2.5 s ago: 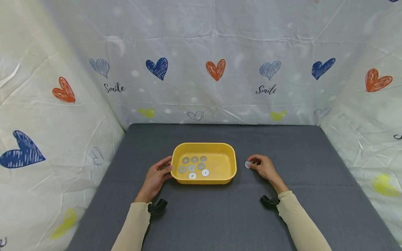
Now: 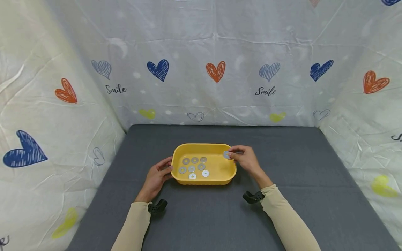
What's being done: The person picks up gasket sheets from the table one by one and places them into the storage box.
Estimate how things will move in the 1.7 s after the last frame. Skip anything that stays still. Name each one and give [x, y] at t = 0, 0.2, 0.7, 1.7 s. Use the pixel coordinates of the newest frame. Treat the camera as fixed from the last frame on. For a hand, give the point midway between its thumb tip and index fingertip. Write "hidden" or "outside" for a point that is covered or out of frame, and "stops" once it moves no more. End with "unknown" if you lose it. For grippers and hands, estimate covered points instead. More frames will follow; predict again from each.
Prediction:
round silver gasket washer: [227, 155] [222, 155] [216, 157] [210, 167]
right hand: [216, 152] [212, 152] [206, 154] [200, 162]

